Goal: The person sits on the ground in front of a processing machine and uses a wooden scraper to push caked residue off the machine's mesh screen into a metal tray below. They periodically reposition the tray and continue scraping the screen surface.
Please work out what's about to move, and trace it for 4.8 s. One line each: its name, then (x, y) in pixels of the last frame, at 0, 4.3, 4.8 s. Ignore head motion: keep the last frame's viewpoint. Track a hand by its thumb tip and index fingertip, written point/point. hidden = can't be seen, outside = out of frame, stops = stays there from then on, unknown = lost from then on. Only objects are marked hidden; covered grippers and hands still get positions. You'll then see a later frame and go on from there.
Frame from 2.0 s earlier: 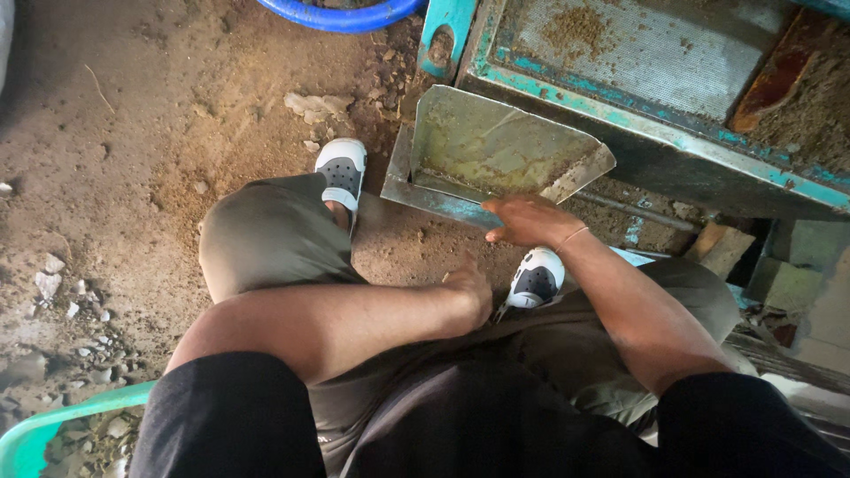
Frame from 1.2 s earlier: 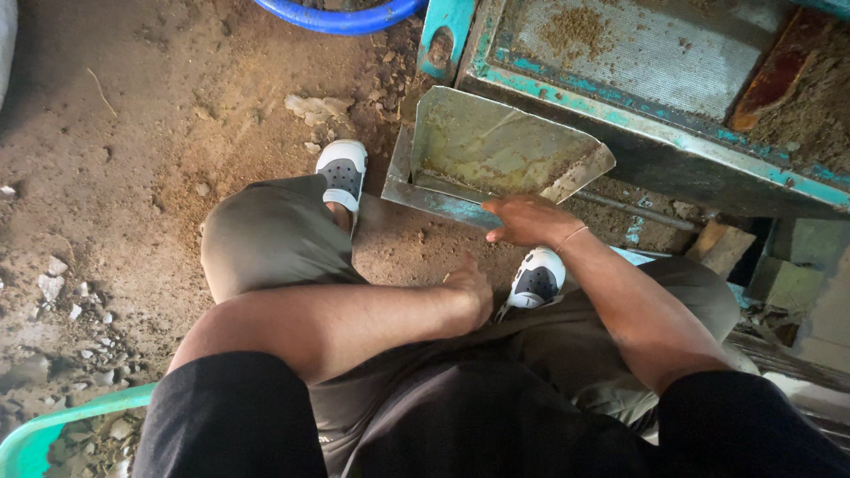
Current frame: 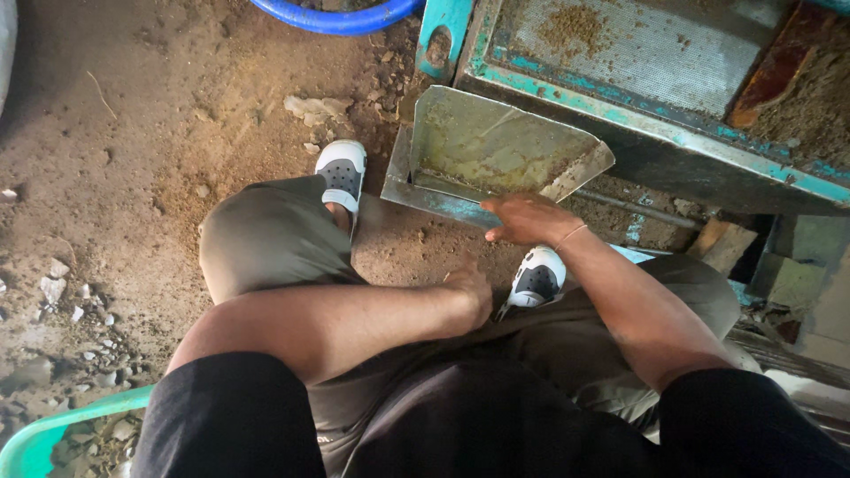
left hand: (467, 308)/(469, 291) (496, 281)/(506, 267) (492, 284)/(496, 273)

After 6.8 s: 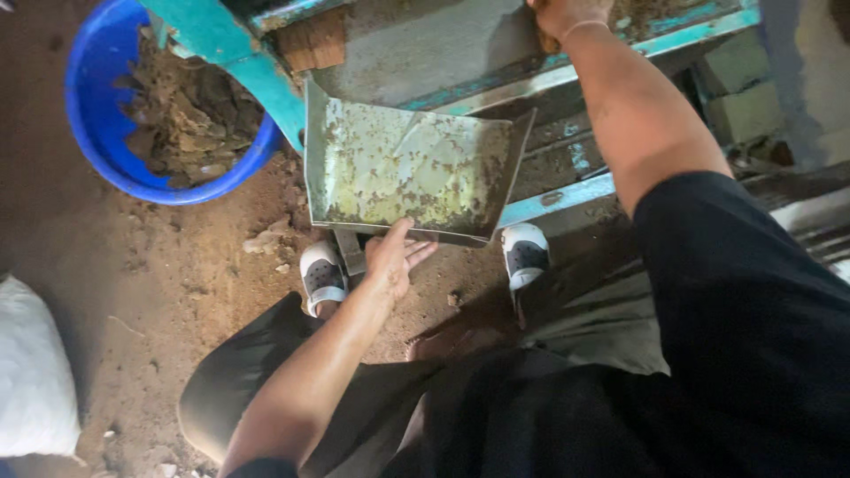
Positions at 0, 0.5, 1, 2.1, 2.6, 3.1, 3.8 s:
metal scoop tray: (412, 166) (499, 122) (624, 40) outside outside outside (431, 136)
left hand: (407, 221)/(401, 234) (497, 139)/(473, 151) (640, 34)/(603, 75) outside outside outside (464, 194)/(444, 177)

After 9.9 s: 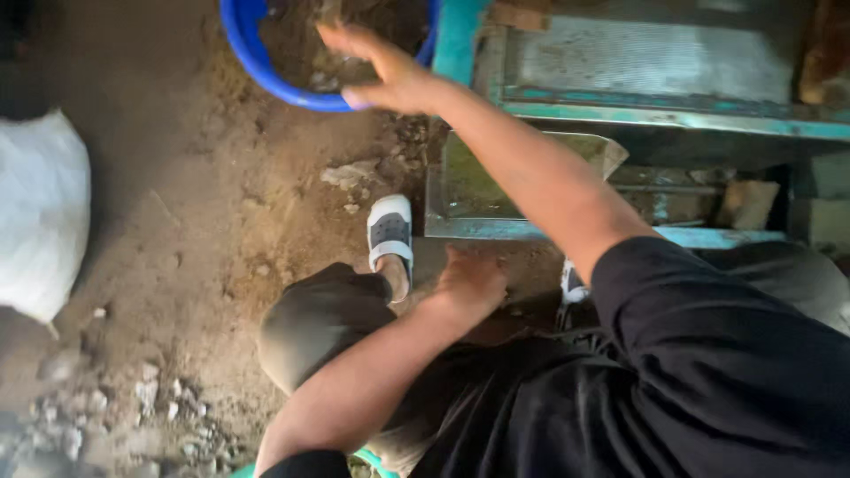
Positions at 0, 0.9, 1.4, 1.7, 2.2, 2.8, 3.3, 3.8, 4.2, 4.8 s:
metal scoop tray: (498, 179) (529, 216) (517, 221) (517, 207) (518, 180) (525, 170) stops
left hand: (492, 284)/(488, 272) (459, 248)/(465, 232) unknown

